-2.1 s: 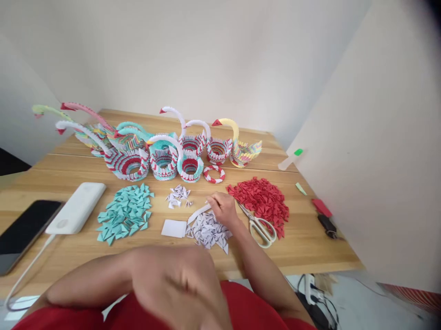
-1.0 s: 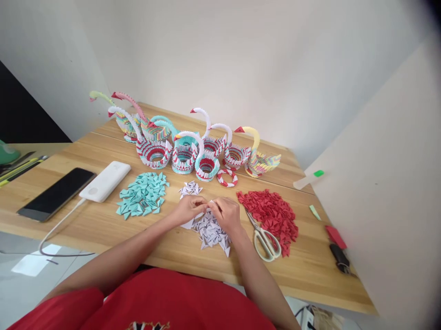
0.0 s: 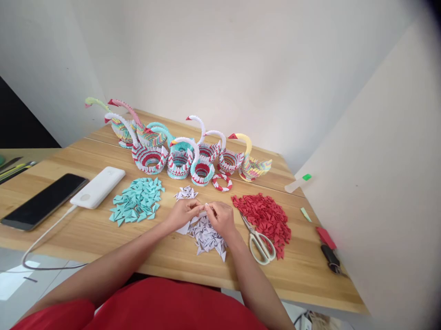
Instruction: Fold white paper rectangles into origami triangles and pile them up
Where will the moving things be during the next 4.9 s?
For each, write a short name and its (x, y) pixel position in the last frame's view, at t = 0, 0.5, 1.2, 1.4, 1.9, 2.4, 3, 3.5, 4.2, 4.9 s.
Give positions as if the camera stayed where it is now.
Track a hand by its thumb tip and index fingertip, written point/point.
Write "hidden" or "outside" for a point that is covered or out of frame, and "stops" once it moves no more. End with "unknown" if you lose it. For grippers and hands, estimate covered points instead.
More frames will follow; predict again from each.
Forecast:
small white folding paper: (205, 206) (205, 206) (205, 206) (206, 204) (204, 203) (204, 202) (204, 206) (205, 201) (197, 210) (190, 217)
left hand: (204, 206)/(199, 215) (204, 206)/(199, 215) (204, 206)/(200, 215) (202, 204)/(199, 212) (201, 202)/(199, 208) (202, 205)/(201, 208) (203, 207)/(200, 214) (205, 204)/(199, 210) (193, 212)/(192, 219) (186, 219)/(186, 227)
right hand: (207, 206)/(206, 212) (207, 206)/(206, 212) (207, 206)/(206, 212) (207, 205)/(206, 208) (208, 204)/(205, 208) (209, 203)/(207, 205) (206, 205)/(205, 207) (208, 201)/(206, 203) (198, 213)/(197, 210) (191, 220)/(191, 217)

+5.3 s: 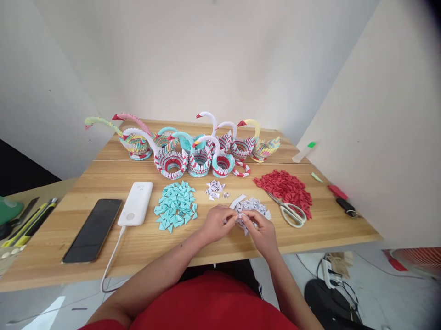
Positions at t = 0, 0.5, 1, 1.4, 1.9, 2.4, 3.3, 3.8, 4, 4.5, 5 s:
left hand: (238, 216)/(237, 223) (239, 219)/(237, 220) (242, 223)/(241, 223) (241, 221)/(239, 222) (239, 220)/(238, 219) (237, 216)/(236, 214) stops
right hand: (243, 216)/(240, 215) (244, 218)/(241, 220) (248, 222)/(242, 220) (247, 221)/(241, 217) (246, 218)/(239, 216) (243, 214)/(238, 214) (241, 212)/(235, 212) stops

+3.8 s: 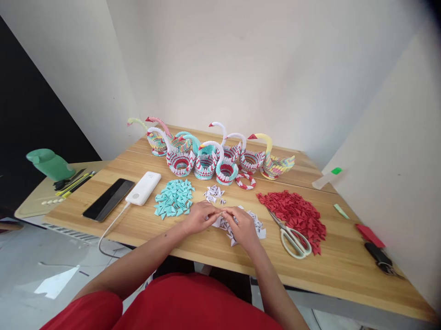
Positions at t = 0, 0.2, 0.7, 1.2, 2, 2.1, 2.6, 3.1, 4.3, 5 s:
small white folding paper: (222, 213) (221, 213) (221, 212) (221, 213) (223, 208) (225, 209) (224, 209) (225, 209) (232, 194) (230, 194)
left hand: (221, 215)/(222, 215) (220, 214)/(221, 216) (220, 216)/(220, 217) (219, 215)/(221, 216) (218, 208)/(219, 210) (220, 209)/(219, 211) (222, 209)/(221, 211) (222, 209)/(223, 211) (230, 195)/(229, 201) (231, 195)/(229, 201)
right hand: (226, 213)/(221, 212) (226, 213)/(221, 212) (225, 213)/(220, 212) (225, 213)/(222, 213) (225, 211)/(220, 206) (227, 211)/(221, 206) (227, 211)/(221, 206) (226, 210)/(221, 204) (237, 195)/(232, 190) (234, 197)/(232, 193)

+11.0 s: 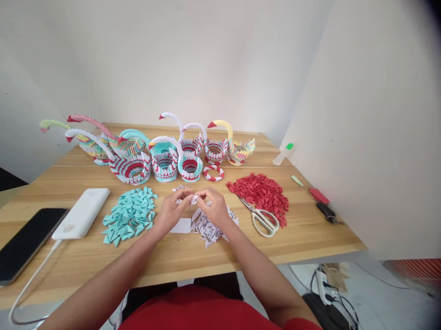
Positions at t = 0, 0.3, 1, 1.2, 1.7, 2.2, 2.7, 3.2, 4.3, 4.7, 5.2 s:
left hand: (192, 197)/(193, 195) (191, 201)/(198, 192) (192, 199)/(193, 185) (191, 200)/(194, 185) (189, 197)/(193, 185) (192, 198)/(195, 195) (190, 196)/(189, 201) (191, 199)/(191, 202) (192, 199)/(191, 202) (191, 200)/(191, 201) (191, 201)/(192, 189)

